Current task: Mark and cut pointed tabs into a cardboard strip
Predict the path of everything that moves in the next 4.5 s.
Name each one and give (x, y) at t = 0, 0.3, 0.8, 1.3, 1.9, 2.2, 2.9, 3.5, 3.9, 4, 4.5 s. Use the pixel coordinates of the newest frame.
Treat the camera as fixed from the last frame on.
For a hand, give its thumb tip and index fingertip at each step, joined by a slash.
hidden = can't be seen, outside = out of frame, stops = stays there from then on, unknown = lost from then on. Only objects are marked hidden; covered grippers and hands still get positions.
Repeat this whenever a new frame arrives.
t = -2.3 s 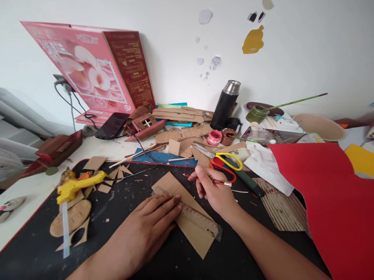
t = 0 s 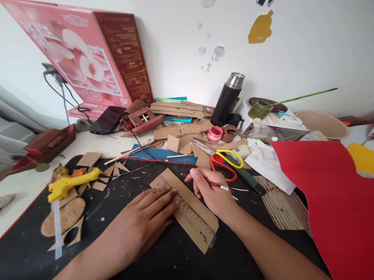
clear plastic ruler: (186, 212) (186, 212) (185, 214) (182, 210) (181, 210) (182, 211) (185, 221) (179, 200) (180, 202) (180, 202) (176, 207)
red pencil: (207, 183) (206, 184) (199, 188) (196, 191) (197, 186) (197, 184) (199, 184) (192, 191) stops
left hand: (168, 217)/(182, 203) (165, 215)/(183, 203) (162, 209)/(176, 199) (163, 206)/(173, 191) (162, 207)/(173, 196) (161, 211)/(173, 198) (160, 220)/(176, 207) (167, 203)/(174, 185) (167, 208)/(173, 189) (167, 208)/(172, 189) (165, 207)/(172, 189)
right hand: (191, 168)/(185, 183) (189, 170)/(185, 185) (180, 181)/(179, 187) (179, 186)/(177, 188) (184, 178)/(180, 181) (184, 177)/(179, 178) (184, 179)/(180, 180) (176, 192)/(175, 183) stops

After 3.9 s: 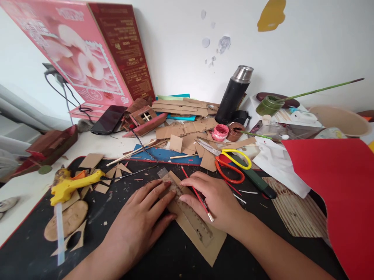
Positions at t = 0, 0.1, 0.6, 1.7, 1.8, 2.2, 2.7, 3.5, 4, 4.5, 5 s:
clear plastic ruler: (185, 205) (185, 206) (181, 211) stops
red pencil: (198, 194) (197, 195) (196, 196) (202, 193) (203, 193) (205, 193) (205, 194) (205, 194) (205, 194) (203, 196) (206, 194)
right hand: (181, 195)/(179, 186) (180, 196)/(178, 186) (182, 196)/(179, 187) (187, 185)/(182, 186) (187, 185)/(182, 187) (187, 184)/(183, 188) (187, 185)/(183, 189) (186, 185)/(183, 191) (186, 185)/(183, 191) (183, 190)/(180, 192) (188, 183)/(186, 196)

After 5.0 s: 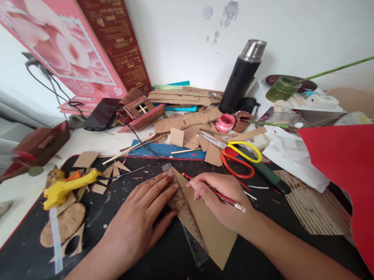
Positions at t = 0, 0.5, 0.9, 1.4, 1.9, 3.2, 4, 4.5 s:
red pencil: (213, 193) (204, 185) (201, 184) (198, 183) (198, 183) (210, 194) (213, 197) (213, 196)
right hand: (192, 182)/(190, 196) (187, 182)/(181, 183) (185, 177)/(177, 181) (182, 178)/(175, 179) (181, 178)/(175, 179) (192, 179)/(192, 200) (194, 182)/(189, 201) (196, 181)/(192, 201)

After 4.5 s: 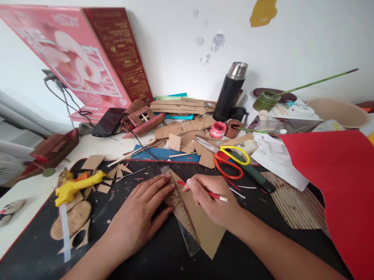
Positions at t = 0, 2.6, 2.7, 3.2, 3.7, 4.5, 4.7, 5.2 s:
brown cardboard strip: (194, 213) (188, 216) (187, 208) (182, 201) (176, 229) (175, 222) stops
clear plastic ruler: (179, 209) (176, 208) (176, 208) (174, 203) (167, 212) (165, 202) (164, 202) (158, 192)
red pencil: (203, 191) (208, 186) (211, 183) (211, 183) (213, 179) (211, 180) stops
left hand: (171, 206)/(175, 186) outside/(241, 260) outside/(233, 240) (211, 263)/(224, 223) (165, 226)/(181, 212) (154, 214)/(165, 195) (157, 215)/(167, 195) (145, 208)/(157, 186)
right hand: (189, 179)/(186, 197) (193, 173)/(188, 186) (196, 171)/(189, 183) (197, 171)/(189, 182) (200, 167)/(193, 180) (198, 169)/(193, 182) stops

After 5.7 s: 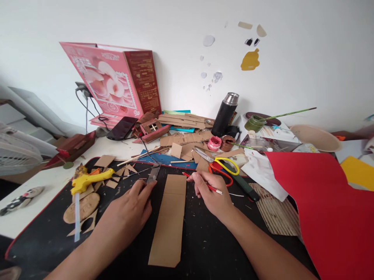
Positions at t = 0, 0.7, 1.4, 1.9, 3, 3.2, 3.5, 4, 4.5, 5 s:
red pencil: (203, 184) (201, 182) (197, 180) (196, 179) (196, 180) (196, 180) (197, 180) (197, 180) (205, 176) (207, 176)
left hand: (145, 197)/(155, 181) (165, 211)/(173, 196) (165, 210)/(173, 196) (165, 210)/(174, 196) (165, 208)/(173, 196) (165, 209)/(173, 196) (165, 209)/(173, 196) (165, 209)/(173, 194) (149, 212)/(169, 203) (176, 226)/(191, 216)
right hand: (193, 172)/(188, 185) (192, 170)/(186, 184) (188, 169)/(184, 183) (187, 168)/(183, 183) (188, 170)/(183, 183) (187, 170)/(183, 183) (188, 170)/(183, 183) (189, 169)/(184, 183) (197, 164)/(191, 177) (200, 164)/(192, 176)

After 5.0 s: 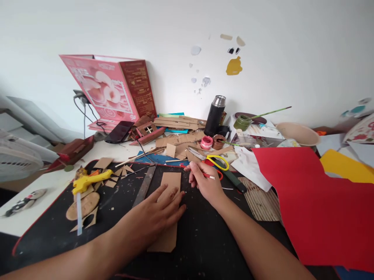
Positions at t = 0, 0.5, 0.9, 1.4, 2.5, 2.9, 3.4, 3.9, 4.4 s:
brown cardboard strip: (168, 210) (174, 209) (187, 224) (168, 211) (173, 209) stops
left hand: (171, 218)/(185, 209) (178, 210)/(186, 207) (180, 209)/(178, 220) (171, 192)/(170, 175) (162, 215)/(171, 203) (162, 216)/(171, 204) (144, 213)/(149, 193) (140, 219)/(148, 196) (136, 226)/(145, 196)
right hand: (190, 161)/(184, 173) (192, 160)/(185, 172) (194, 157)/(188, 169) (195, 158)/(189, 170) (187, 164)/(183, 176) (184, 164)/(183, 177) stops

